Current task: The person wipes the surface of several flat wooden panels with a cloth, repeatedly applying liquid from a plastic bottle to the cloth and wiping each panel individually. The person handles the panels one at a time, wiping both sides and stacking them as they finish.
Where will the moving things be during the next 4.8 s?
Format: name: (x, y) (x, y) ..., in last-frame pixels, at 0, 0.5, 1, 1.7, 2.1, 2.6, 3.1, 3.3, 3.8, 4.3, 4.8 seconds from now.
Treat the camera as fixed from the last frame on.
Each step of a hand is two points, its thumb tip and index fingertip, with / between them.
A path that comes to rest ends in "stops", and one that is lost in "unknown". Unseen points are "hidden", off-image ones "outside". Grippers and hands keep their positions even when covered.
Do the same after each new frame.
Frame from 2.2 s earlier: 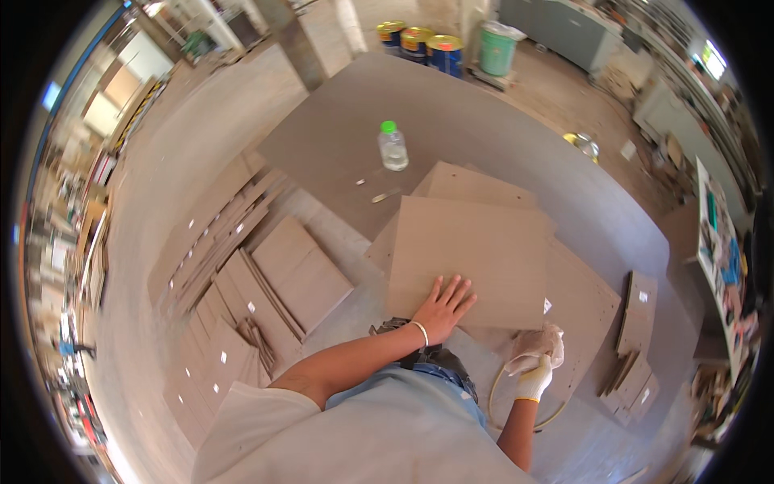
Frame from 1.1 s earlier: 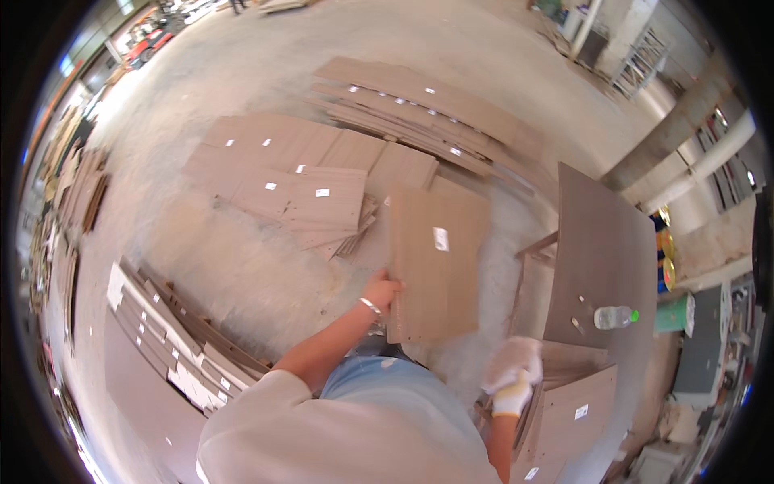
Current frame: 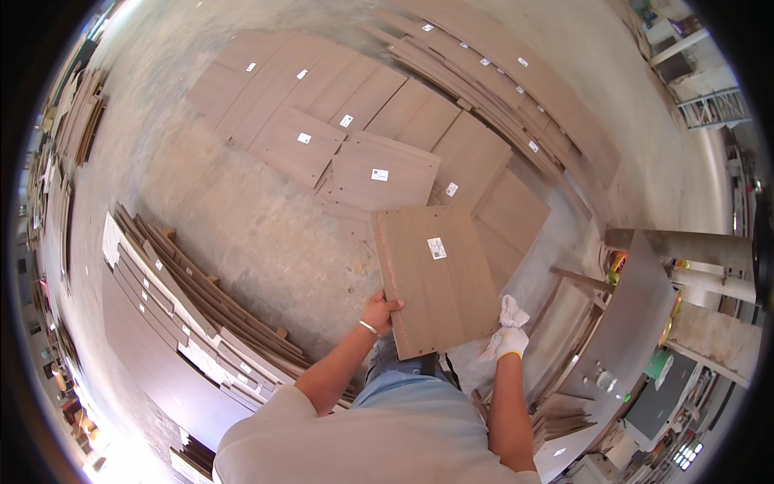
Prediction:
brown wooden panel with label: (435, 276) (385, 206) (381, 177) (378, 184) stops
pale pink cloth: (508, 324) (518, 364) (491, 388) (548, 429) (545, 453) (530, 454) (526, 459) (532, 457) (552, 451) (556, 453) (572, 446)
clear plastic bottle with green cap: (610, 385) (610, 385) (610, 385) (610, 385) (610, 385) (610, 385) (609, 365) (604, 374) (604, 439) (604, 445) (607, 429)
left hand: (403, 303)/(402, 289) (371, 242)/(363, 232) (377, 217)/(376, 216) (504, 334)/(507, 333) (532, 452)/(546, 453) (512, 468)/(521, 471) (599, 371)/(615, 361) (598, 376)/(609, 370) (601, 432)/(600, 438) (600, 436)/(598, 441) (602, 411)/(605, 419)
right hand: (507, 328)/(506, 322) (518, 372)/(522, 365) (493, 396)/(494, 386) (550, 463)/(559, 427) (529, 472)/(541, 437) (513, 461)/(515, 444) (522, 465)/(520, 461) (528, 466)/(526, 459) (550, 462)/(550, 451) (554, 465)/(554, 452) (567, 462)/(572, 443)

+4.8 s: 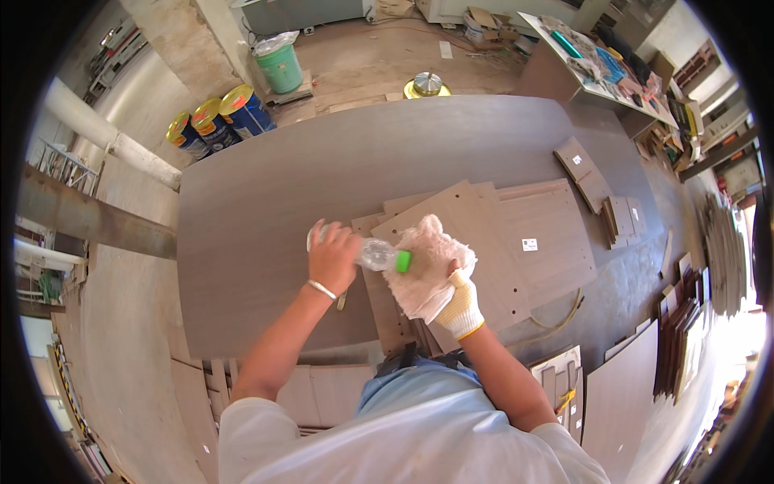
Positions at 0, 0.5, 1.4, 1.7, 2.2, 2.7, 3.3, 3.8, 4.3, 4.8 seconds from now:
brown wooden panel with label: (457, 215) (457, 215) (452, 251) (454, 233) (454, 257) (451, 258) (448, 260) (454, 272) stops
pale pink cloth: (428, 267) (564, 285) (473, 223) (373, 252) (380, 264) (371, 231) (416, 321) (449, 356) (493, 305) (496, 300)
clear plastic bottle with green cap: (360, 252) (311, 248) stops
left hand: (348, 255)/(354, 239) (313, 269)/(294, 259) (477, 326)/(466, 297) (485, 331)/(468, 302) (493, 328)/(476, 294) unknown
right hand: (458, 261)/(425, 254) (559, 292)/(562, 282) (465, 234)/(470, 212) (388, 253)/(385, 240) (389, 271)/(372, 263) (381, 238)/(370, 230) (428, 333)/(412, 329) (464, 370)/(446, 357) (489, 324)/(487, 310) (485, 321)/(483, 303)

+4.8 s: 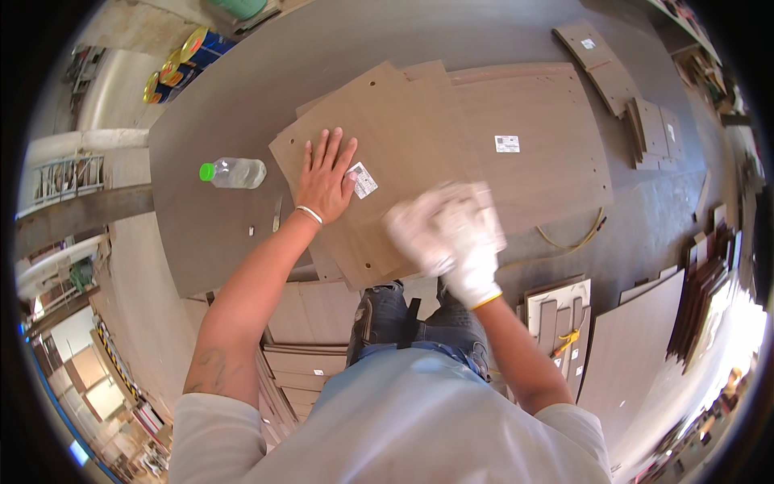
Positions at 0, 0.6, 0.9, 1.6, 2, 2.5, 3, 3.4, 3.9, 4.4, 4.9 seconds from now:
brown wooden panel with label: (373, 179) (379, 176) (383, 174) (381, 172) (379, 188) (374, 186) (372, 206) (382, 192) (379, 176) (389, 176) (392, 179)
pale pink cloth: (440, 223) (375, 260) (466, 190) (461, 180) (401, 85) (420, 139) (376, 118) (429, 179) (412, 171) stops
right hand: (424, 250)/(420, 226) (384, 279)/(384, 248) (451, 208)/(463, 183) (452, 193)/(464, 170) (392, 102)/(403, 84) (406, 161)/(423, 125) (364, 138)/(380, 110) (403, 216)/(424, 174) (428, 111)/(425, 98) (419, 99)/(419, 96) (415, 93)/(419, 96)

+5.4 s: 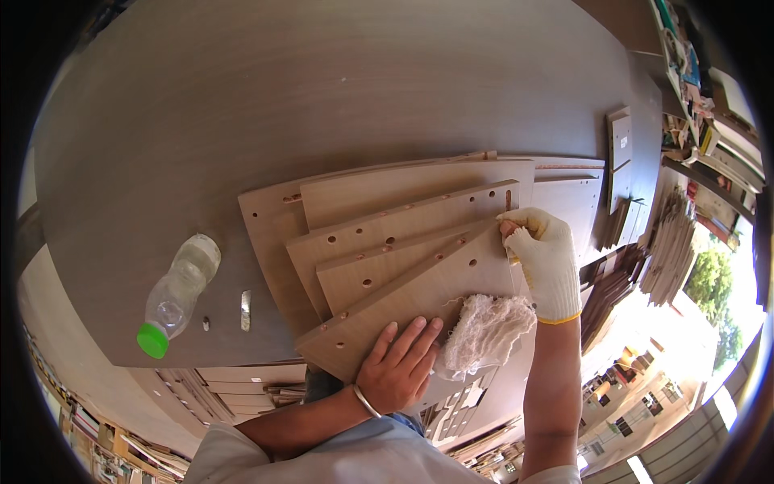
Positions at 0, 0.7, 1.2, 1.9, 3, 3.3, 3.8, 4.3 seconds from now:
brown wooden panel with label: (433, 302) (429, 300) (425, 302) (424, 321) (397, 305) (412, 298) (402, 317) (490, 247)
pale pink cloth: (484, 334) (484, 334) (484, 334) (484, 334) (492, 342) (435, 378) (487, 397) (469, 380)
left hand: (428, 366)/(430, 346) (425, 362)/(429, 346) (422, 357)/(427, 340) (417, 349)/(427, 331) (390, 300)/(411, 287) (401, 349)/(418, 324) (377, 357)/(420, 341) (548, 282)/(559, 282)
right hand: (508, 232)/(500, 222) (506, 220)/(499, 219) (501, 220)/(493, 215) (541, 238)/(533, 220) (478, 352)/(487, 337) (453, 378)/(447, 364) (483, 406)/(486, 389) (469, 385)/(470, 376)

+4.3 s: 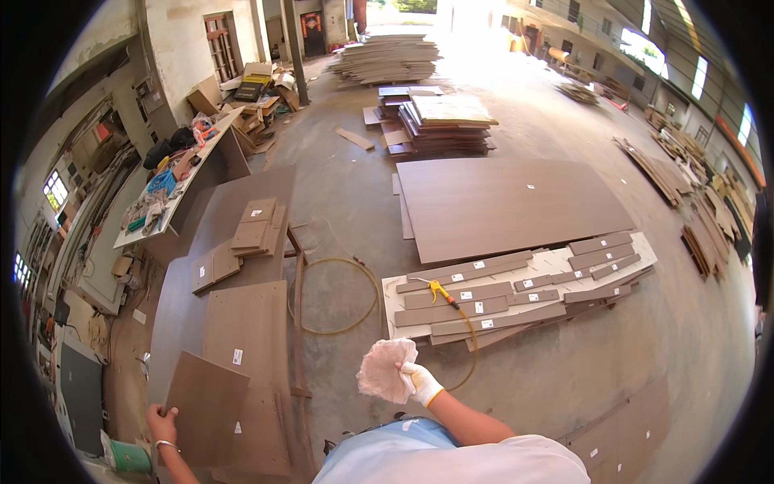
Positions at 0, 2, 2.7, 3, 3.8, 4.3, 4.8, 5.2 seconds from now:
brown wooden panel with label: (203, 409) (232, 429) stops
pale pink cloth: (387, 369) (322, 392) (329, 383) (302, 381) (228, 439) (213, 452) (247, 451) (250, 422)
left hand: (175, 409)/(166, 413) (347, 410)/(329, 388) outside outside outside/(200, 480) outside outside (242, 478)/(227, 475)
right hand: (400, 364)/(393, 363) (344, 391)/(321, 384) (331, 373)/(325, 370) (301, 370)/(301, 369) (221, 429)/(225, 432) (205, 439)/(208, 443) (240, 434)/(245, 439) (271, 434)/(250, 428)

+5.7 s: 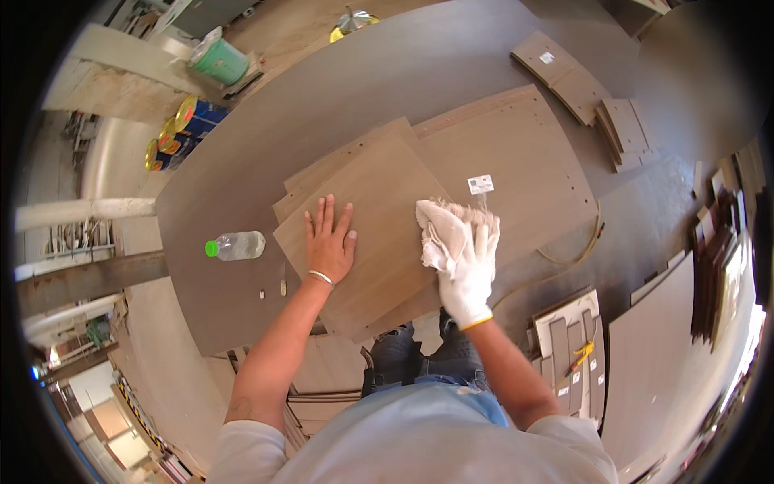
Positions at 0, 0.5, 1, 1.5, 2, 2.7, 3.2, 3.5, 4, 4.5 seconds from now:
brown wooden panel with label: (369, 232) (372, 243) (365, 241) (366, 241) (366, 237) (370, 245) (366, 248) (381, 246) stops
pale pink cloth: (450, 234) (421, 194) (374, 142) (386, 165) (389, 132) (417, 194) (405, 167) (292, 210) (367, 149) (302, 204)
left hand: (351, 232)/(349, 204) (371, 245)/(357, 215) (376, 252)/(359, 220) (375, 252)/(359, 219) (375, 247)/(360, 213) (362, 244)/(348, 211) (377, 242)/(369, 211) (396, 247)/(389, 215) (401, 245)/(394, 211) (412, 251)/(397, 221)
right hand: (443, 267)/(453, 238) (424, 216)/(431, 186) (361, 167)/(364, 150) (396, 194)/(397, 165) (402, 158)/(409, 135) (415, 217)/(419, 190) (410, 192)/(411, 168) (307, 219)/(306, 201) (375, 170)/(361, 159) (320, 213)/(293, 195)

